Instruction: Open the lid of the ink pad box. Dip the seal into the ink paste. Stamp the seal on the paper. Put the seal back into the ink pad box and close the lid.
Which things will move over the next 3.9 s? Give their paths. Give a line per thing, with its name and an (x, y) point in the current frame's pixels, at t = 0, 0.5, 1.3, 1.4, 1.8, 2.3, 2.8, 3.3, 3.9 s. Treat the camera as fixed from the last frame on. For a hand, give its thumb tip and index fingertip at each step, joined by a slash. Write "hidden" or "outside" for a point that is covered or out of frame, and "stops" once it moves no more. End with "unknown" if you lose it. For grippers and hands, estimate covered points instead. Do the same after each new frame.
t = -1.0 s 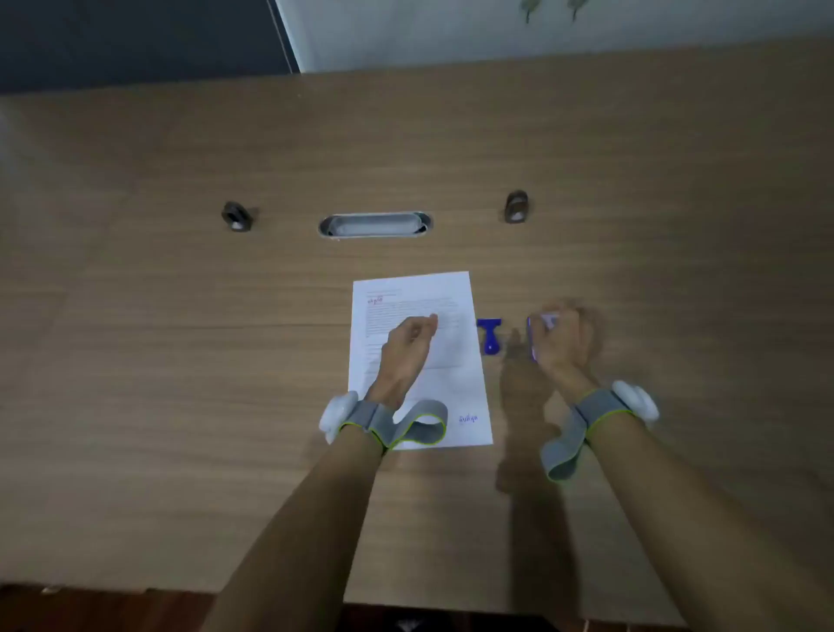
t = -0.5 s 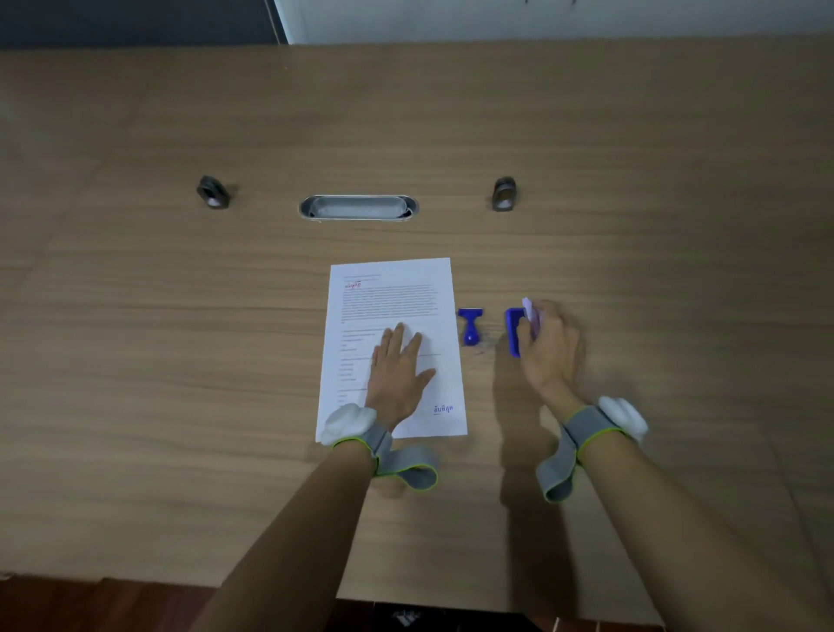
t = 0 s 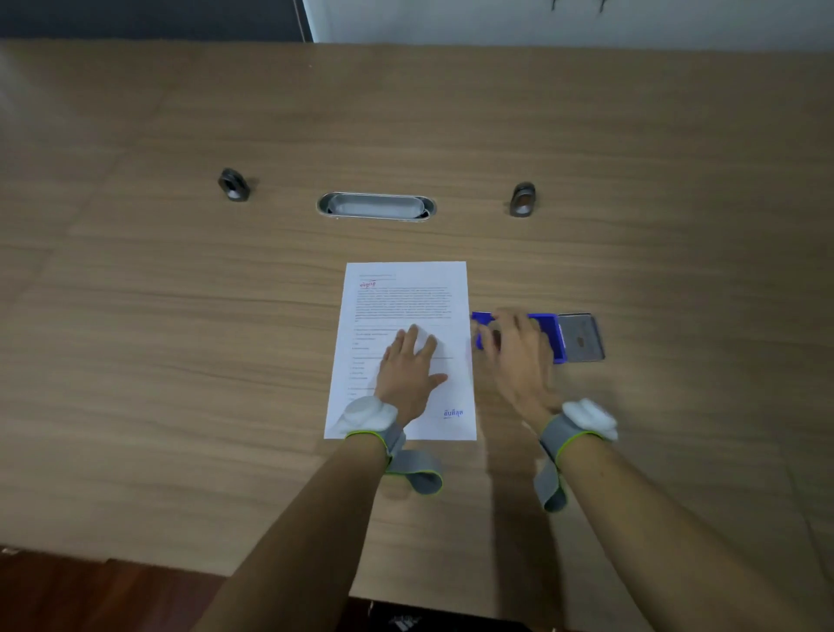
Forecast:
blue hand stamp: (482, 327) (522, 305) hidden hidden hidden (488, 404) (489, 415) (531, 352) (500, 342)
left hand: (442, 368)/(429, 331) (441, 370)/(441, 336) (468, 383)/(464, 345) (470, 381)/(465, 343) (474, 381)/(467, 343) (438, 391)/(436, 349) (439, 392)/(437, 350) (436, 394)/(434, 352) (426, 390)/(423, 348)
right hand: (489, 328)/(500, 323) (523, 309)/(533, 305) (549, 322)/(551, 313) (548, 319)/(548, 314) (546, 324)/(547, 315) (507, 404)/(507, 404) (508, 411)/(504, 413) (536, 361)/(528, 352) (495, 364)/(494, 343)

